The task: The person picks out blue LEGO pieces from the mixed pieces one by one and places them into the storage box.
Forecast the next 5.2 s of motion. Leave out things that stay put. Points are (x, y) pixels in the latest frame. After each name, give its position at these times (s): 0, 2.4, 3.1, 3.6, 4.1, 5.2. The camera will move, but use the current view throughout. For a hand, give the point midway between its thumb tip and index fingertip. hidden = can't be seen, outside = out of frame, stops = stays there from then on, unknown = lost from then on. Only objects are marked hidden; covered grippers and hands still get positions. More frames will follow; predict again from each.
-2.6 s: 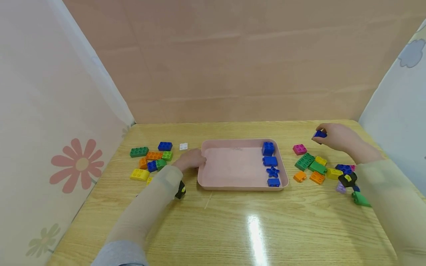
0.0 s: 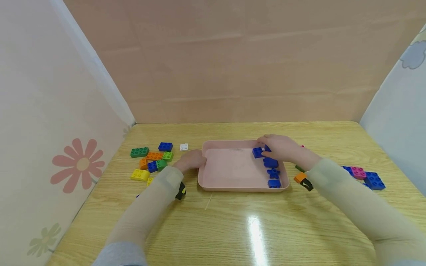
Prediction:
blue square brick: (347, 170) hidden (344, 157) (319, 149) (295, 146) (259, 161)

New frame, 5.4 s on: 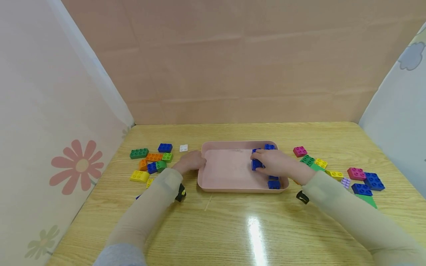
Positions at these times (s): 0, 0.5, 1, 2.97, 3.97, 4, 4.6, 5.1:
large blue rectangular brick: (373, 181) (373, 181) (373, 181) (373, 181) hidden hidden hidden (353, 151)

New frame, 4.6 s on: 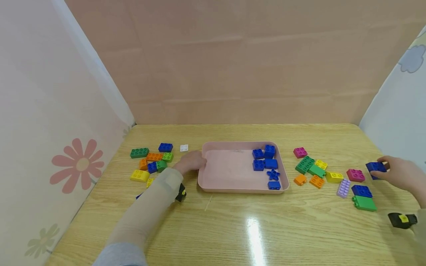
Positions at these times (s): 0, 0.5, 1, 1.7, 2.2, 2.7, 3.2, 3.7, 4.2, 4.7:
large blue rectangular brick: hidden (353, 152) (320, 146) (283, 155) (264, 168) (257, 178) stops

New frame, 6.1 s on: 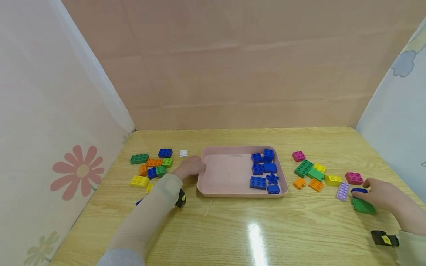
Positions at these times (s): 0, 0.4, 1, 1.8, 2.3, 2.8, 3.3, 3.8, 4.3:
flat blue brick: hidden hidden (352, 171) (269, 154) (247, 157) stops

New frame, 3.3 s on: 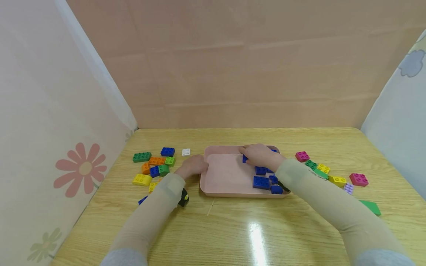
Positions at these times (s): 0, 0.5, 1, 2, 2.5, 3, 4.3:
right hand: (246, 158) (255, 154) (283, 156) (285, 166) stops

